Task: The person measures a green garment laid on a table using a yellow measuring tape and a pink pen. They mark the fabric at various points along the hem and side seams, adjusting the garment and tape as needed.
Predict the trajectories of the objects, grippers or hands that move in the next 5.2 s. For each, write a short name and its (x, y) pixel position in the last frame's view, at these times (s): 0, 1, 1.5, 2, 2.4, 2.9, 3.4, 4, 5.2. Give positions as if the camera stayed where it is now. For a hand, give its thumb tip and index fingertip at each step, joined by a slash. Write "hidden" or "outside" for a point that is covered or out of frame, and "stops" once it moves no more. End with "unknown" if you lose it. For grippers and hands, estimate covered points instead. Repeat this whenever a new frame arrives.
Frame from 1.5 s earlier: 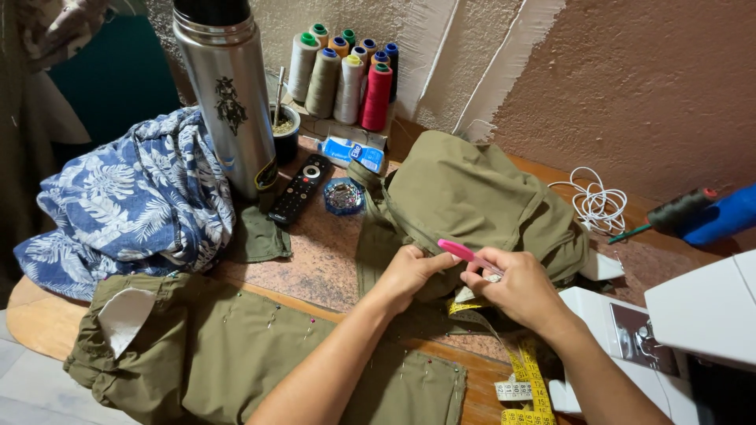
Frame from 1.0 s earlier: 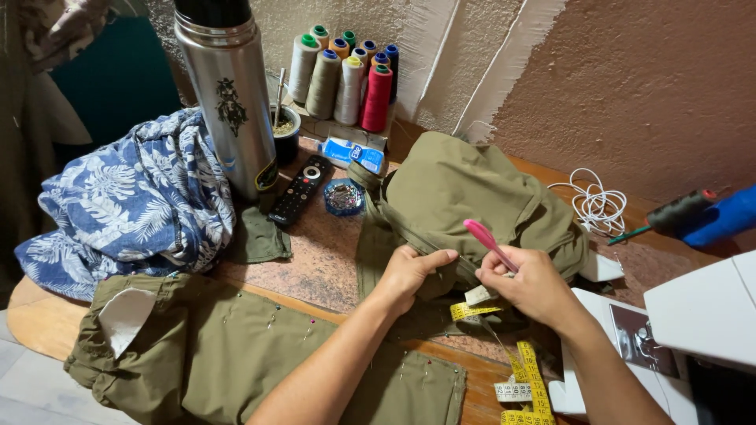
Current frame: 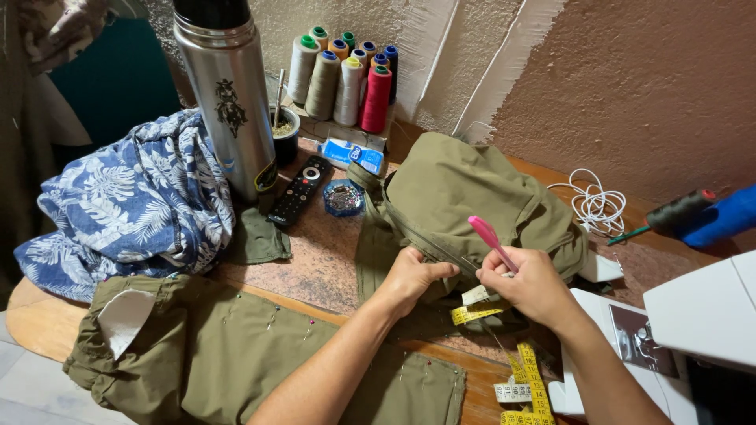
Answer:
pink pen: (495, 246) (488, 245) (491, 246) (474, 255) (477, 250) (476, 255) (473, 254) (480, 261) (481, 229)
left hand: (466, 270)/(458, 260) (460, 266)/(458, 257) (469, 259)/(461, 257) (468, 266)/(459, 262) (463, 252)/(455, 255) (461, 248)/(452, 257) (459, 248)/(449, 258) (457, 268)/(452, 259) (450, 232)/(447, 259)
right hand: (479, 279)/(485, 280) (484, 273)/(490, 276) (478, 267)/(485, 271) (470, 269)/(474, 270) (477, 277)/(478, 274) (478, 274)/(480, 274) (470, 269)/(473, 273) (466, 272)/(478, 262) (483, 254)/(478, 253)

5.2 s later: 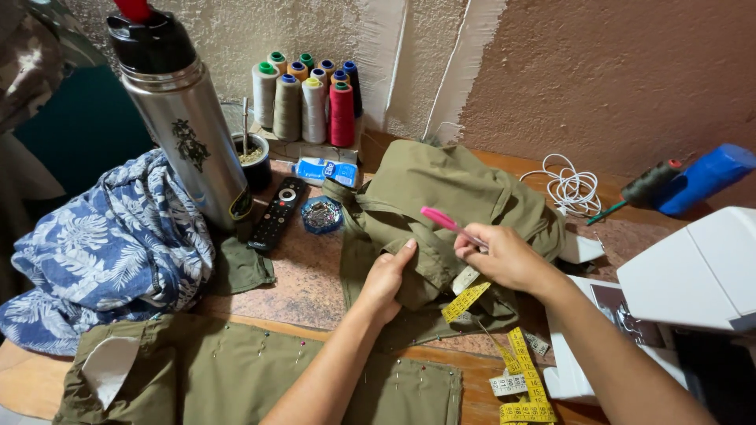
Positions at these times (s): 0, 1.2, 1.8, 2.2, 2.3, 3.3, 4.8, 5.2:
pink pen: (455, 228) (448, 249) (405, 279) (427, 241) (429, 246) (448, 231) (444, 252) (445, 252)
left hand: (424, 235)/(424, 262) (432, 274)/(426, 267) (428, 262)/(422, 261) (430, 267)/(428, 262) (430, 267)/(427, 264) (433, 276)/(432, 265) (426, 259)/(424, 274) (428, 257)/(425, 274)
right hand: (460, 252)/(455, 252) (472, 280)/(469, 278) (437, 291)/(431, 289) (450, 270)/(447, 263) (451, 271)/(448, 266) (442, 270)/(448, 263) (453, 297)/(461, 281) (455, 294)/(464, 279)

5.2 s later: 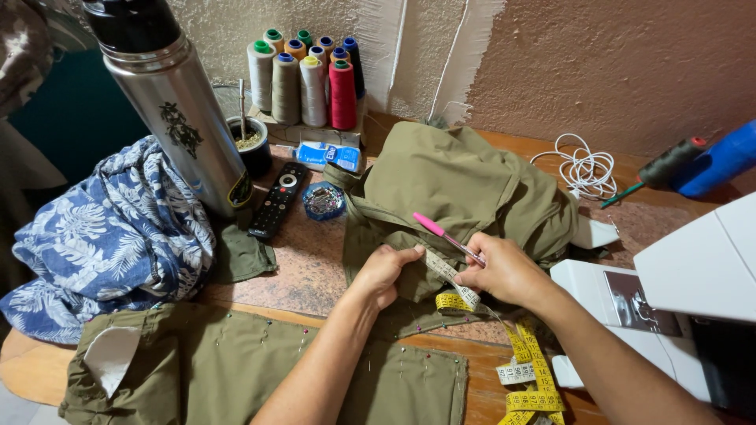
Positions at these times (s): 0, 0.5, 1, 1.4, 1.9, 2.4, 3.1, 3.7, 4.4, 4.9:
pink pen: (449, 238) (450, 239) (450, 238) (450, 238) (450, 238) (450, 238) (442, 231) (424, 215) (408, 213) (409, 216)
yellow measuring tape: (521, 342) (521, 342) (521, 341) (521, 341) (521, 342) (521, 342) (511, 333) (491, 323) (480, 325) (482, 326)
left hand: (432, 243)/(429, 261) (436, 249)/(433, 260) (436, 248)/(433, 262) (435, 248)/(431, 264) (435, 248)/(431, 263) (436, 246)/(432, 263) (433, 246)/(431, 258) (432, 241)/(433, 250) (418, 239)/(417, 247) (415, 248)/(406, 248)
right hand: (459, 282)/(469, 266) (464, 284)/(467, 267) (463, 284)/(466, 266) (462, 283)/(467, 266) (462, 284)/(466, 266) (462, 283)/(465, 267) (448, 263)/(447, 257) (432, 250)/(443, 238) (423, 249)/(432, 239) (423, 250)/(431, 242)

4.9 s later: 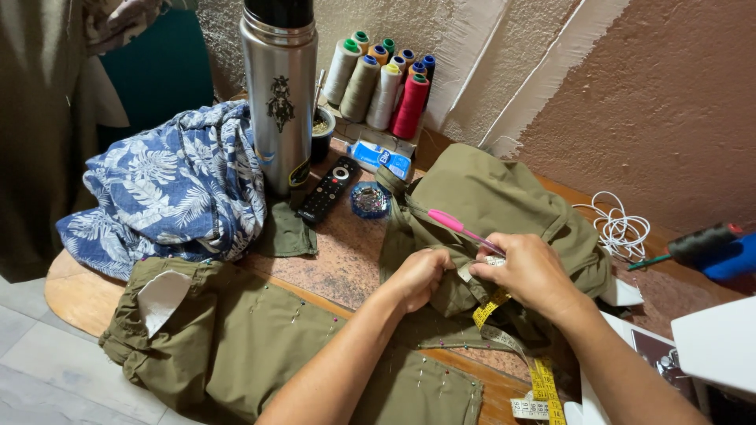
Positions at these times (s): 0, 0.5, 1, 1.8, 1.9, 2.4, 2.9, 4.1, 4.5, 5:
pink pen: (467, 233) (464, 234) (467, 233) (470, 230) (470, 230) (460, 240) (455, 251) outside (492, 412) (482, 417)
yellow measuring tape: (520, 352) (522, 352) (519, 353) (519, 352) (520, 353) (521, 353) (521, 353) (546, 404) stops
olive green garment with zipper: (490, 229) (490, 229) (489, 230) (489, 228) (489, 228) (491, 227) (490, 227) (497, 249) stops
left hand: (455, 264)/(445, 263) (461, 267)/(449, 269) (467, 278)/(452, 286) (460, 279)/(457, 287) (462, 280)/(460, 287) (466, 280)/(456, 287) (462, 282)/(459, 278) (432, 367)/(421, 363) outside/(473, 421) outside
right hand: (474, 268)/(482, 262) (472, 272)/(480, 264) (475, 268)/(484, 262) (478, 264)/(486, 259) (478, 264)/(486, 259) (475, 264)/(484, 259) (476, 268)/(488, 261) outside outside outside

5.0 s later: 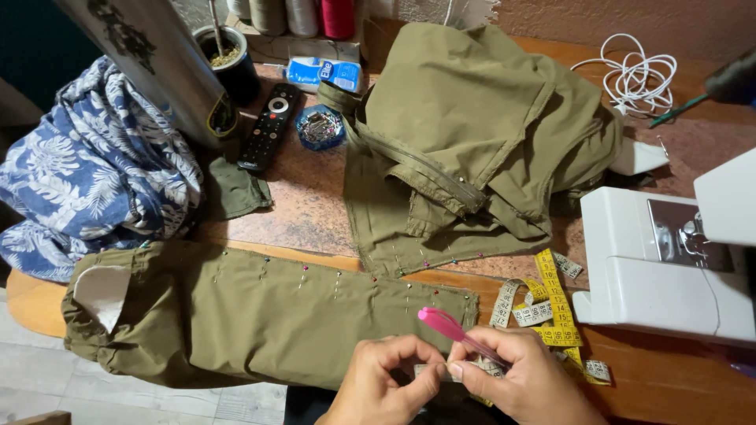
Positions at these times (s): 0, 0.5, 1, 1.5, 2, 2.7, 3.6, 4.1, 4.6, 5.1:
pink pen: (464, 338) (521, 320) (502, 293) (509, 284) (519, 289) (526, 288) (462, 370) (454, 357) (450, 348) (445, 348)
yellow measuring tape: (537, 316) (529, 339) (524, 324) (521, 318) (527, 323) (529, 321) (557, 324) (563, 326) stops
left hand: (441, 367)/(440, 373) (423, 356)/(422, 354) (415, 305)/(414, 304) (429, 303)/(428, 299) (452, 300)/(444, 300) (454, 302)/(444, 299) (457, 302)/(446, 301) (457, 305)/(446, 299) (455, 304)/(444, 297) (434, 328)/(457, 312)
right hand: (454, 367)/(456, 369) (526, 357)/(535, 353) (512, 318)/(527, 315) (526, 316)/(536, 307) (542, 325)/(553, 310) (541, 320)/(556, 308) (483, 353)/(480, 324) (491, 350)/(477, 320) (484, 347)/(469, 315) (485, 351)/(461, 307)

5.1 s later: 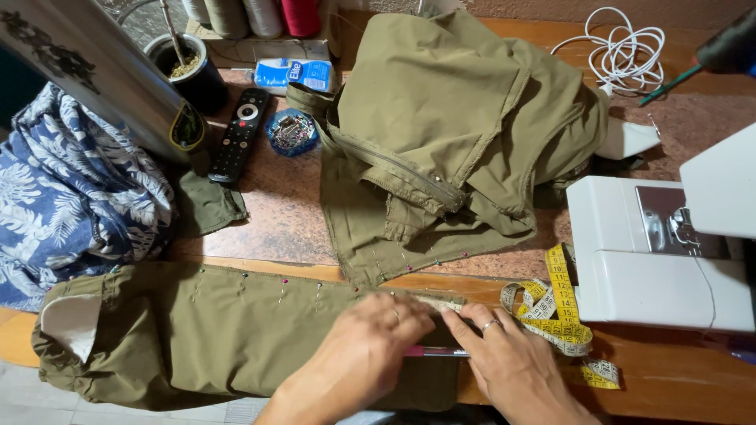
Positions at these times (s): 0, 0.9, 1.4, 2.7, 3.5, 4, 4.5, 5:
pink pen: (431, 352) (559, 298) (489, 279) (491, 286) (502, 280) (447, 280) (436, 275) (393, 273)
yellow measuring tape: (553, 321) (485, 325) (533, 310) (538, 307) (542, 305) (494, 320) (532, 352) (524, 342)
left hand: (411, 338)/(434, 320) (435, 366)/(446, 325) (440, 366)/(447, 332) (442, 362)/(447, 330) (443, 363)/(449, 328) (442, 369)/(445, 336) (443, 383)/(453, 362) (442, 398)/(424, 360)
right hand: (473, 353)/(446, 309) (458, 306)/(456, 314) (429, 294)/(435, 295) (430, 300)/(434, 295) (436, 286)/(440, 283) (461, 327)/(479, 303) (455, 298)/(467, 302) (423, 292)/(437, 282)

